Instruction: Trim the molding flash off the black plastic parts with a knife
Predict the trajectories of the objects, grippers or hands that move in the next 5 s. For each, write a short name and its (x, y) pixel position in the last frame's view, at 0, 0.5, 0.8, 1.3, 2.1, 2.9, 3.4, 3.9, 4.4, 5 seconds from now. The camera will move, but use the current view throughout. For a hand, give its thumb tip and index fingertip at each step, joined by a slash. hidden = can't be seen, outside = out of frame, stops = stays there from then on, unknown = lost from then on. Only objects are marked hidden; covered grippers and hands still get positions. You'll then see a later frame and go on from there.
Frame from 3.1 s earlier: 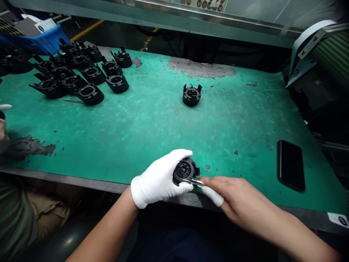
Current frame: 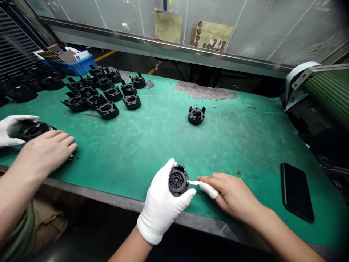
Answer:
trimming knife: (197, 183) (196, 181) (200, 161) (206, 239) (196, 228) (213, 250) (198, 234) (191, 228) (190, 224) (194, 222)
round black plastic part: (178, 181) (178, 179) (178, 177) (185, 230) (186, 224) outside (181, 228) (180, 226) (181, 224) (187, 226)
left hand: (191, 190)/(171, 161) (188, 188)/(172, 162) (187, 184)/(171, 158) (184, 228)/(183, 207) (192, 239)/(183, 212) outside/(183, 219) (186, 229)/(179, 207) (185, 228)/(179, 210) (187, 225)/(180, 208) (190, 228)/(189, 208)
right hand: (208, 185)/(197, 178) (208, 182)/(197, 177) (205, 171)/(197, 162) (199, 258)/(191, 223) (202, 229)/(198, 253) (202, 250)/(182, 238) (207, 238)/(188, 236) (198, 234)/(184, 236) (196, 228)/(192, 250) (199, 231)/(193, 250)

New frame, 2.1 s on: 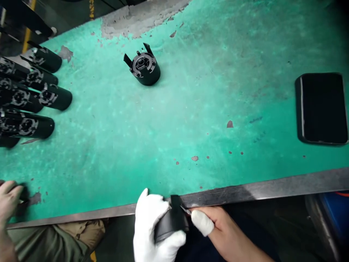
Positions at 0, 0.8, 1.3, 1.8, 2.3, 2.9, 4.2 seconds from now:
trimming knife: (189, 212) (197, 257) (188, 224) (184, 213) (181, 211) (184, 209) (180, 212)
round black plastic part: (172, 221) outside (167, 227) (166, 225) (165, 225) (166, 225) (167, 228)
left hand: (181, 235)/(166, 208) outside/(152, 237) (176, 220)/(156, 211) (177, 217)/(158, 213) (177, 215)/(158, 211) (180, 218)/(162, 215) (179, 215)/(167, 227)
right hand: (194, 214)/(196, 233) outside/(158, 256) (196, 228)/(179, 228) (190, 220)/(179, 222) (186, 215)/(188, 235) (190, 217)/(190, 233) (185, 219)/(184, 234)

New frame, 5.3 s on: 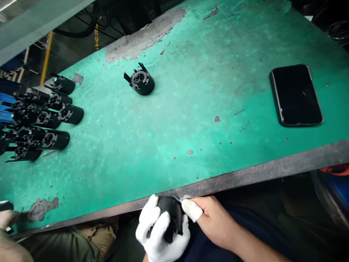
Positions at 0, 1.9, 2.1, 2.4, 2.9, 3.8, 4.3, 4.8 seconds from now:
trimming knife: (181, 201) hidden hidden hidden (218, 124) (206, 158) (246, 111) (191, 145)
round black plastic part: (169, 217) hidden hidden hidden (67, 132) stops
round black plastic part: hidden hidden hidden (155, 132) (155, 132) (167, 153) (175, 156) (155, 153)

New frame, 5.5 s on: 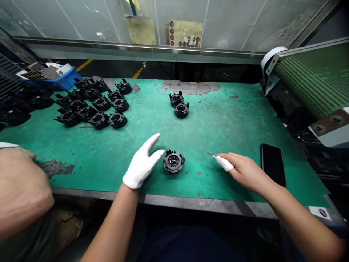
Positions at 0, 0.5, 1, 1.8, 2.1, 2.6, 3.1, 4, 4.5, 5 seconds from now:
trimming knife: (214, 156) (188, 162) (222, 142) (192, 169) (192, 170) (193, 169) (195, 172) (191, 173) (192, 168) (193, 177)
round black plastic part: (173, 162) (174, 162) (175, 165) (181, 166) (181, 166) (182, 167) (183, 172) stops
left hand: (165, 152)/(159, 135) (182, 169)/(171, 146) (180, 171)/(175, 147) (193, 175)/(178, 152) (193, 174)/(178, 152) (194, 173)/(178, 152) (192, 185)/(186, 157) (196, 181)/(179, 154) stops
right hand: (228, 165)/(215, 157) (202, 167)/(191, 160) (230, 150)/(222, 143) (209, 178)/(197, 168) (209, 179)/(198, 168) (207, 182)/(199, 169) (205, 180)/(195, 173) (203, 175)/(195, 172) (207, 172)/(199, 167) (203, 188)/(198, 190)

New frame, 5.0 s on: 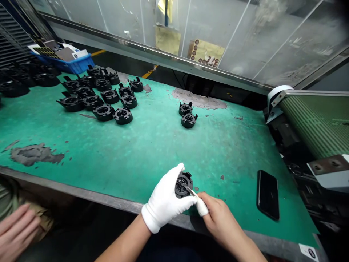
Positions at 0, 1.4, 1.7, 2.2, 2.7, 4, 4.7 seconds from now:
trimming knife: (193, 193) (194, 192) (197, 186) (197, 179) (198, 186) (196, 188) (193, 197)
left hand: (195, 198)/(181, 166) (194, 200)/(183, 167) (194, 201)/(183, 167) (194, 197)/(184, 166) (195, 200)/(184, 168) (187, 205)/(174, 166) (188, 203)/(175, 172)
right hand: (202, 208)/(196, 209) (211, 203)/(207, 206) (209, 194)/(200, 191) (209, 185)/(202, 182) (215, 193)/(209, 194) (208, 200)/(197, 188) (204, 211)/(193, 197)

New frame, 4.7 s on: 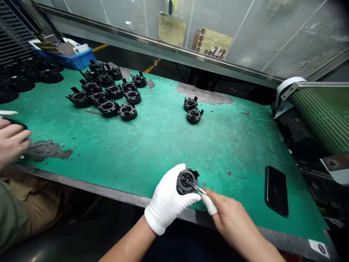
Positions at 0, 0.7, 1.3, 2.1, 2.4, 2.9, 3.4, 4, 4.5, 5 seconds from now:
trimming knife: (201, 191) (193, 165) (199, 183) (198, 193) (196, 184) (196, 183) (202, 191) (203, 192) (205, 187) (199, 184)
left hand: (198, 196)/(183, 166) (185, 219)/(172, 188) (192, 195)/(182, 163) (195, 191)/(182, 166) (198, 193)/(187, 171) (197, 193)/(186, 168) (200, 193)/(185, 169) (202, 191)/(187, 175) (196, 200)/(190, 168) (191, 198)/(191, 166)
right hand: (213, 205)/(201, 191) (205, 182)/(196, 170) (211, 195)/(200, 186) (209, 208)/(197, 195) (208, 193)/(199, 186) (211, 193)/(202, 183) (215, 200)/(205, 190) (217, 205)/(207, 193) (221, 196)/(209, 188) (218, 193)/(204, 184)

